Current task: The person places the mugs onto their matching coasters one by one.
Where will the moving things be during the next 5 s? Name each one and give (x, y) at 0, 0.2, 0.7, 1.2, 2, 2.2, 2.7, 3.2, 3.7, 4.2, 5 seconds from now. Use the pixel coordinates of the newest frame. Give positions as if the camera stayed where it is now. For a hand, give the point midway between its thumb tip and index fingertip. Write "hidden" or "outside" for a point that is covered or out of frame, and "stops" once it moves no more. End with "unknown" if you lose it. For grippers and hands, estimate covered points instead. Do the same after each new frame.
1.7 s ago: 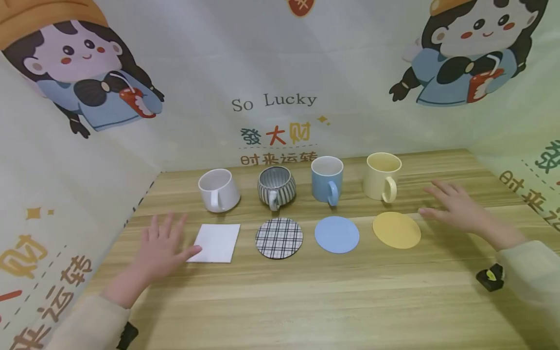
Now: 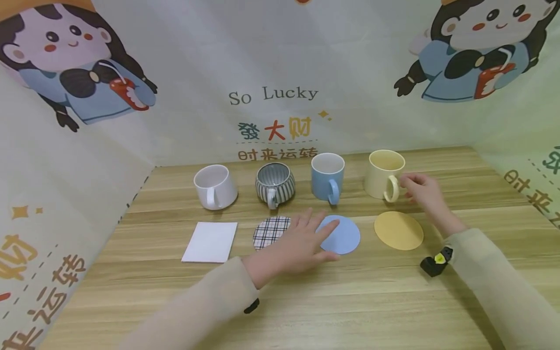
yellow mug: (385, 174) (385, 174) (385, 174) (385, 174) (385, 174) (385, 174) (385, 174) (385, 173) (387, 176) (393, 176) (403, 182)
right hand: (385, 177) (384, 178) (378, 181) (377, 184) (375, 184) (375, 185) (377, 183) (378, 184) (385, 186) (394, 186) (407, 192)

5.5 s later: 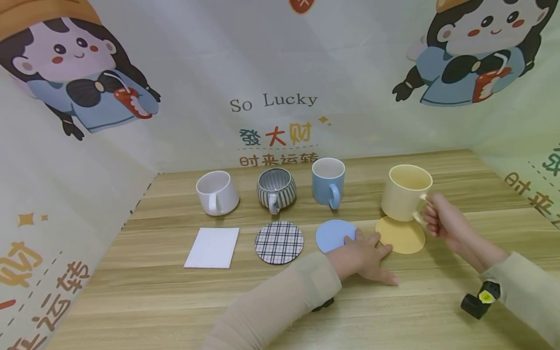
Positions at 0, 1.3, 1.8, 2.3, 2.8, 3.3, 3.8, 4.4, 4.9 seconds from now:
yellow mug: (407, 193) (409, 211) stops
right hand: (414, 203) (420, 220) (420, 223) (420, 224) (420, 224) (418, 228) (412, 228) (416, 188) (362, 187)

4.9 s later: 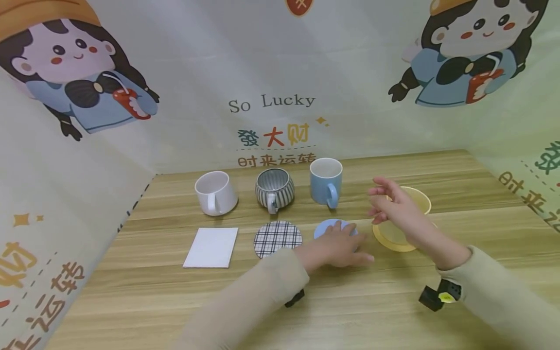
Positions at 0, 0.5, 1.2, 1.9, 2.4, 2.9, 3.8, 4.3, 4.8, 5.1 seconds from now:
blue mug: (326, 181) (326, 181) (326, 181) (326, 181) (326, 181) (328, 182) (332, 187) (331, 191) (331, 196) (331, 202)
left hand: (358, 241) (330, 244) (322, 257) unknown
right hand: (359, 186) (336, 190) (322, 191) (320, 193) (322, 193) (327, 192) (335, 197) (336, 201) (338, 207) (340, 211)

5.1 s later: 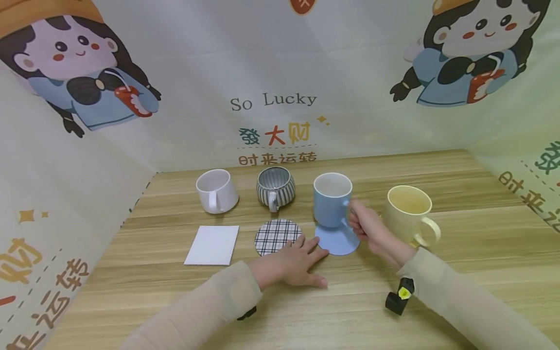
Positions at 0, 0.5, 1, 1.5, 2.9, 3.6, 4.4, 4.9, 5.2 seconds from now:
blue mug: (333, 200) (334, 206) (336, 211) (339, 215) (338, 220) stops
right hand: (341, 210) (345, 216) (347, 220) (350, 223) (349, 231) (349, 234) (344, 234) (349, 218) (344, 222)

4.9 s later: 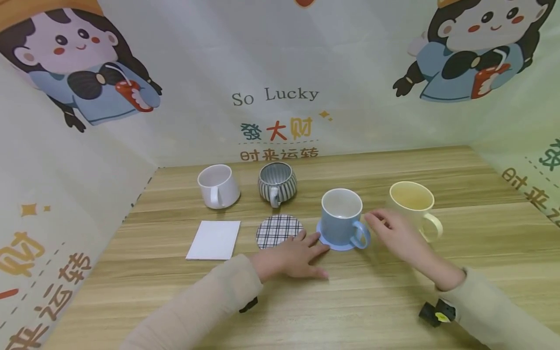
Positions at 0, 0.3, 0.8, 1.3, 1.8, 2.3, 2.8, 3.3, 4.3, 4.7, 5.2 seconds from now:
gray striped mug: (277, 183) (277, 183) (277, 183) (277, 183) (277, 183) (277, 183) (278, 183) (277, 182) (271, 183) (273, 187) (277, 194)
left hand: (320, 252) (314, 240) (278, 196) (266, 192) (273, 194) (272, 194) (273, 192) (270, 191) (257, 190) (256, 194) (255, 202)
right hand: (351, 214) (346, 218) (304, 241) (287, 260) (284, 262) (283, 259) stops

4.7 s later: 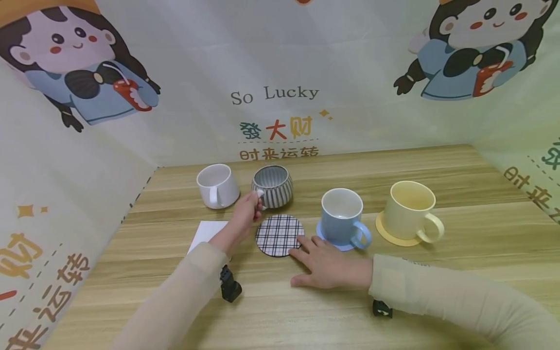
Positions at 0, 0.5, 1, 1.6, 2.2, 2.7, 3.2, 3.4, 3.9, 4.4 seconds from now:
gray striped mug: (272, 187) (276, 195) (278, 199) (278, 205) (279, 210) (279, 215) (278, 217) (278, 219) stops
left hand: (256, 194) (255, 202) (253, 205) (251, 211) (251, 215) (250, 220) (249, 224) (248, 226) (249, 229) (250, 231)

